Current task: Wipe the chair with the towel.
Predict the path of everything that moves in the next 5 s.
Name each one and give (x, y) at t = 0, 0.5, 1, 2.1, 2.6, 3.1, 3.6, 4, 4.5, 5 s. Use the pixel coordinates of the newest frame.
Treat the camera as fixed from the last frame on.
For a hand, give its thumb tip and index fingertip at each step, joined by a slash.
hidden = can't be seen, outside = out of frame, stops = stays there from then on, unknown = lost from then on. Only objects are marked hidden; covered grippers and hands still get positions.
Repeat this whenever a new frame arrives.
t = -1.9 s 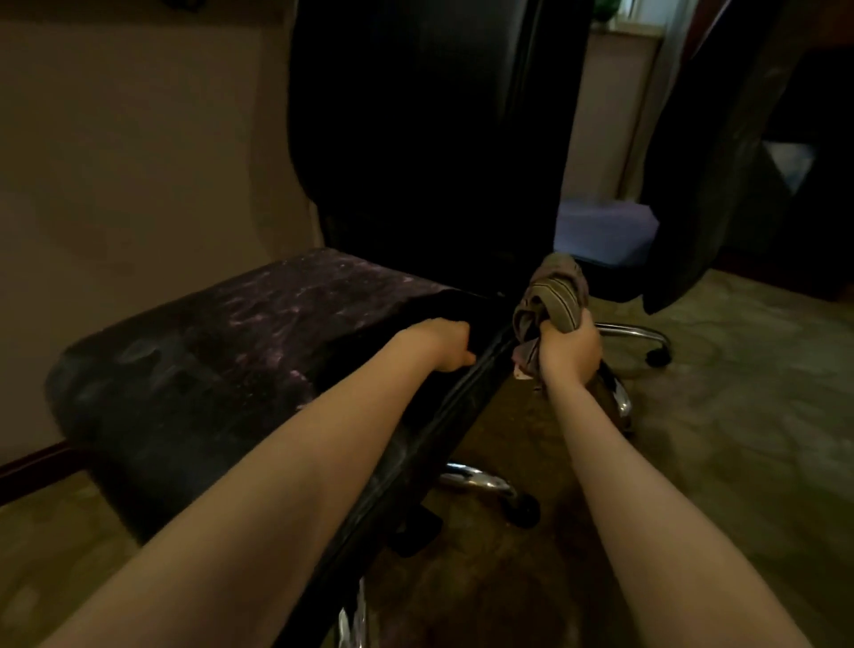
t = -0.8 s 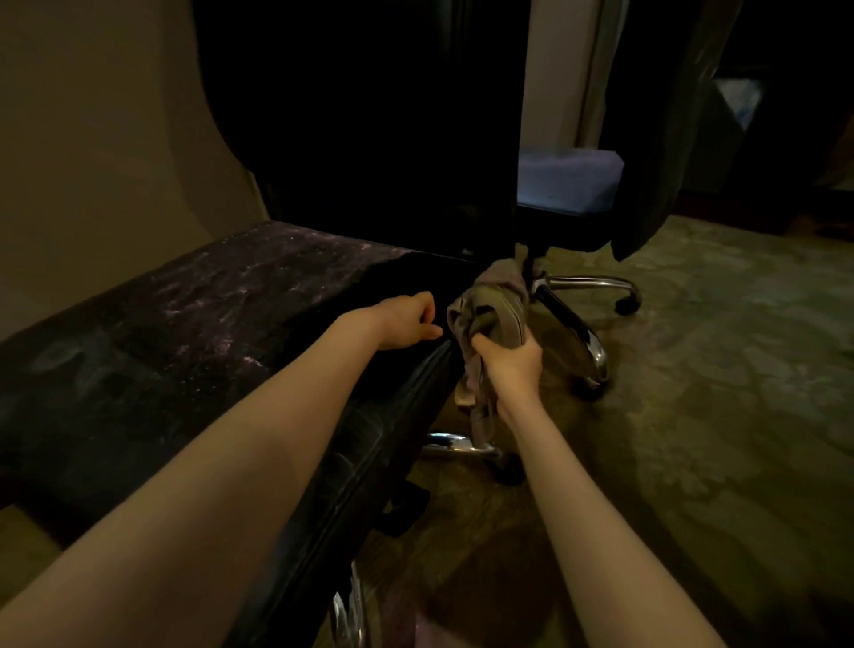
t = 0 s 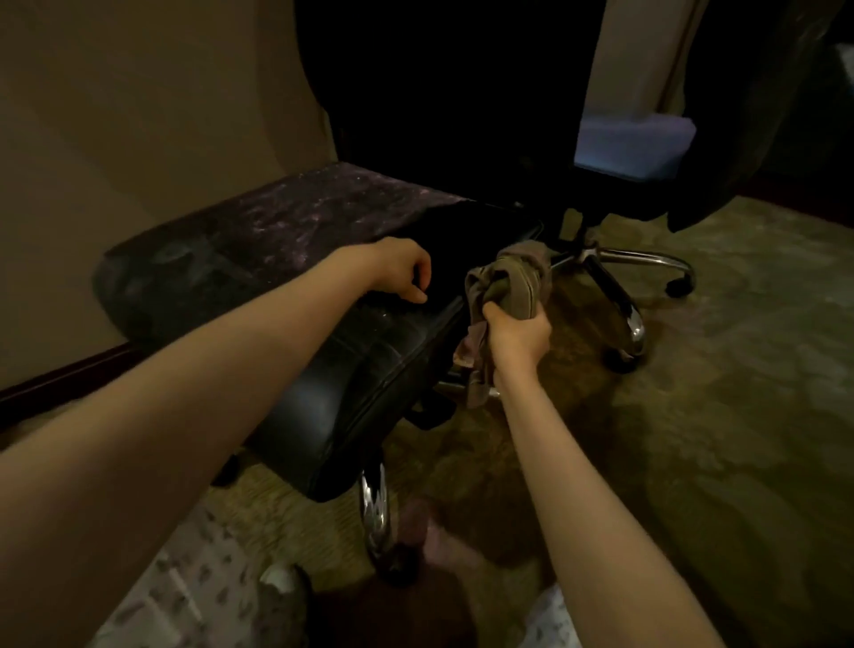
striped gray-brown towel: (506, 298) (484, 317) (486, 321) (379, 306) (404, 263) (238, 342) (247, 332) (235, 303) (362, 263) (314, 249)
left hand: (421, 300)/(424, 290) (418, 302)/(421, 293) (430, 291)/(431, 285) (334, 318)/(320, 309) (218, 380)/(209, 353) (218, 378)/(222, 342) (220, 377)/(213, 347) (189, 327)/(185, 315) (221, 307)/(210, 298) (205, 305)/(175, 303)
right hand: (487, 303)/(508, 288) (460, 327)/(485, 309) (464, 326)/(484, 310) (370, 332)/(388, 304) (399, 279)/(428, 257) (243, 354)/(247, 330) (246, 359)/(255, 331) (225, 323)/(245, 297) (346, 272)/(377, 242) (295, 257)/(334, 235)

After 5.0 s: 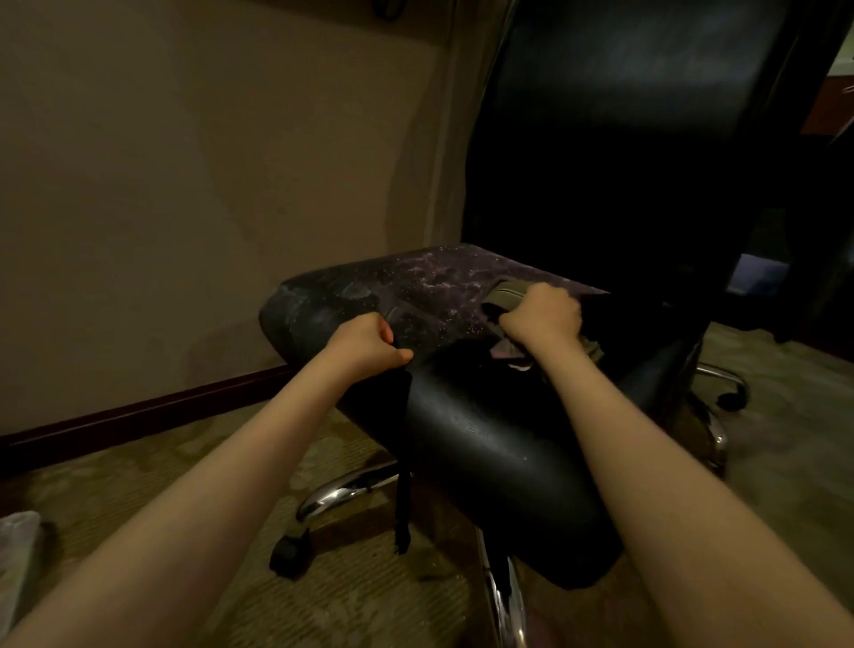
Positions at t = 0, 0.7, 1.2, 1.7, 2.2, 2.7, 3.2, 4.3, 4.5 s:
striped gray-brown towel: (515, 310) (492, 307) (420, 284) (376, 280) (285, 270) (258, 315) (260, 319) (331, 410) (376, 312)
left hand: (411, 349)/(392, 343) (367, 326)/(355, 327) (339, 332)/(330, 321) (331, 333)/(308, 332) (240, 310)/(234, 312) (220, 324)/(220, 335) (218, 321)/(211, 324) (283, 427)/(303, 415) (318, 306)/(331, 296)
right hand: (500, 315)/(532, 300) (474, 304)/(500, 297) (430, 286)/(436, 271) (372, 282)/(390, 273) (284, 279)/(284, 261) (258, 328)/(239, 303) (272, 338)/(243, 312) (324, 436)/(286, 413) (390, 342)/(354, 301)

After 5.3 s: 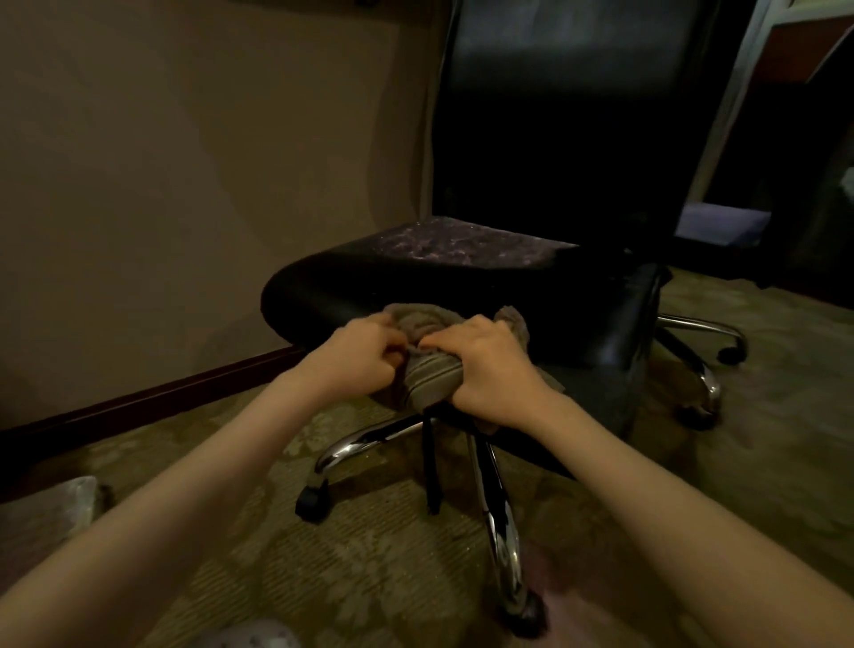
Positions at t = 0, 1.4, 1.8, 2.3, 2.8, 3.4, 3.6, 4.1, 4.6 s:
striped gray-brown towel: (440, 357) (511, 346) (387, 290) (278, 326) (346, 275) (335, 244) (347, 231) (319, 238) (391, 223)
left hand: (399, 356)/(415, 359) (477, 326)/(477, 340) (352, 269)/(361, 278) (242, 304)/(250, 319) (305, 254)/(307, 237) (308, 264)/(311, 255) (307, 262)/(309, 252) (304, 265)/(300, 261) (307, 272)/(299, 262)
right hand: (437, 381)/(414, 335) (513, 359)/(499, 312) (394, 293)/(380, 267) (281, 328)/(261, 305) (334, 294)/(343, 262) (324, 250)/(334, 244) (328, 236)/(345, 229) (303, 245)/(315, 237) (372, 227)/(393, 222)

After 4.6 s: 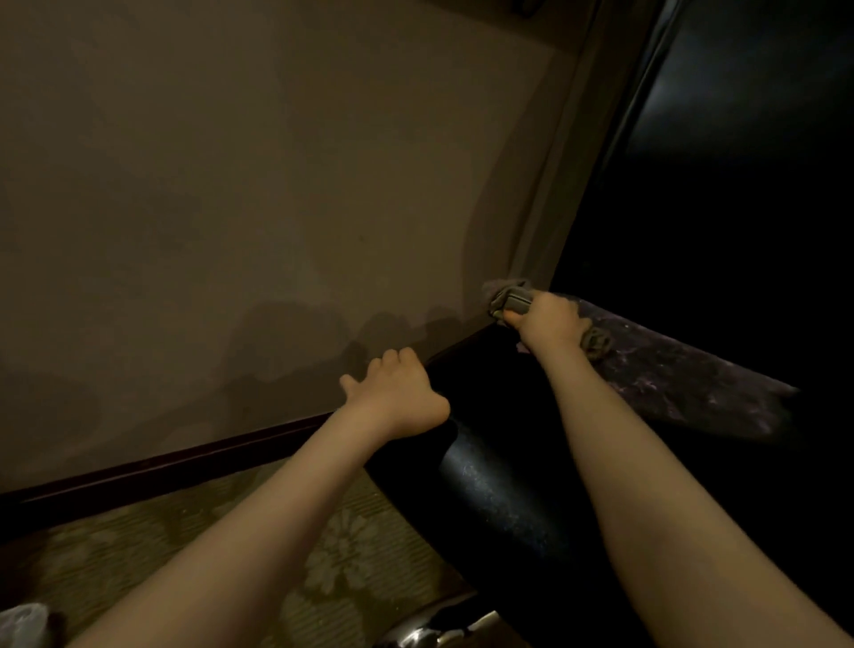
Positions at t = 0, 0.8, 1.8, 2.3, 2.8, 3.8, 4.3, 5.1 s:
striped gray-brown towel: (526, 309) (465, 339) outside (577, 332) (689, 383) (618, 263) (825, 382) (743, 354)
left hand: (432, 395)/(411, 366) (431, 396)/(416, 375) (532, 361)/(481, 329) (515, 358)/(485, 334) (518, 362)/(490, 333) (488, 331)/(470, 335) (620, 358)/(583, 308) (580, 346)/(516, 309)
right hand: (500, 311)/(524, 306) (445, 351)/(455, 329) (825, 429)/outside (559, 321)/(593, 329) (663, 370)/(716, 376) (632, 229)/(622, 269) (795, 367)/(838, 379) (691, 332)/(723, 341)

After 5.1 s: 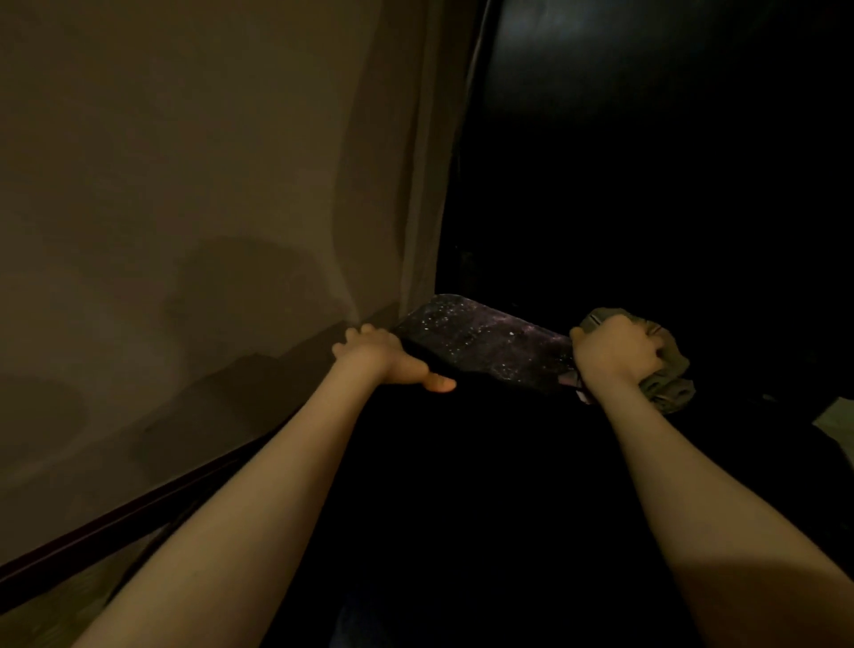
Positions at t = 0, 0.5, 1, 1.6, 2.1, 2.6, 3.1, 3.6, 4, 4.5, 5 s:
striped gray-brown towel: (634, 350) (433, 292) (501, 270) (503, 329) (433, 259) (402, 305) (463, 329) (347, 278) (494, 300) (403, 257) (450, 285)
left hand: (446, 382)/(380, 333) (440, 380)/(385, 335) (444, 378)/(379, 333) (384, 384)/(371, 350) (357, 375)/(326, 329) (368, 376)/(335, 357) (367, 380)/(335, 364) (325, 354)/(315, 360) (364, 350)/(349, 331) (365, 360)/(351, 331) (272, 433)/(244, 446)
right hand: (580, 330)/(615, 334) (399, 271)/(428, 276) (485, 243)/(513, 253) (468, 321)/(500, 317) (433, 226)/(453, 244) (377, 294)/(408, 304) (435, 322)/(468, 320) (344, 237)/(368, 262) (469, 301)/(502, 294) (400, 222)/(418, 239) (427, 296)/(454, 275)

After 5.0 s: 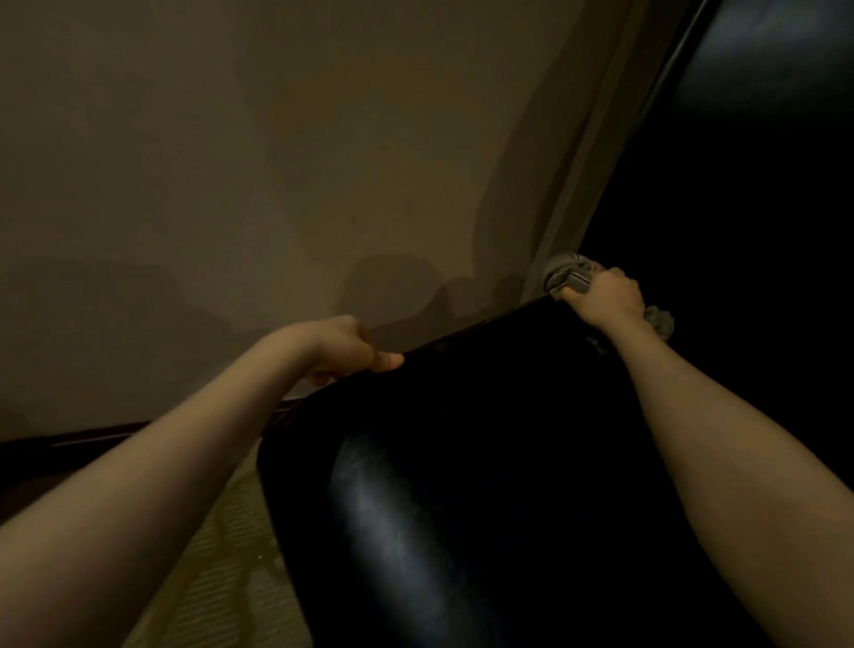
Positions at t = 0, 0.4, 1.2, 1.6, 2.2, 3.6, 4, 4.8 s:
striped gray-brown towel: (584, 283) (490, 327) (556, 343) (414, 383) (536, 348) (808, 447) outside (746, 486)
left hand: (399, 360)/(372, 366) (387, 349)/(369, 342) (342, 320)/(346, 324) (295, 340)/(288, 316) (344, 374)/(347, 361) (570, 403)/(549, 363) (665, 413)/(661, 379) (528, 520)/(498, 492)
right hand: (558, 288)/(591, 275) (469, 317)/(492, 319) (538, 312)/(571, 329) (385, 358)/(435, 362) (514, 321)/(545, 335) (802, 443)/(846, 415) outside (736, 513)/(772, 443)

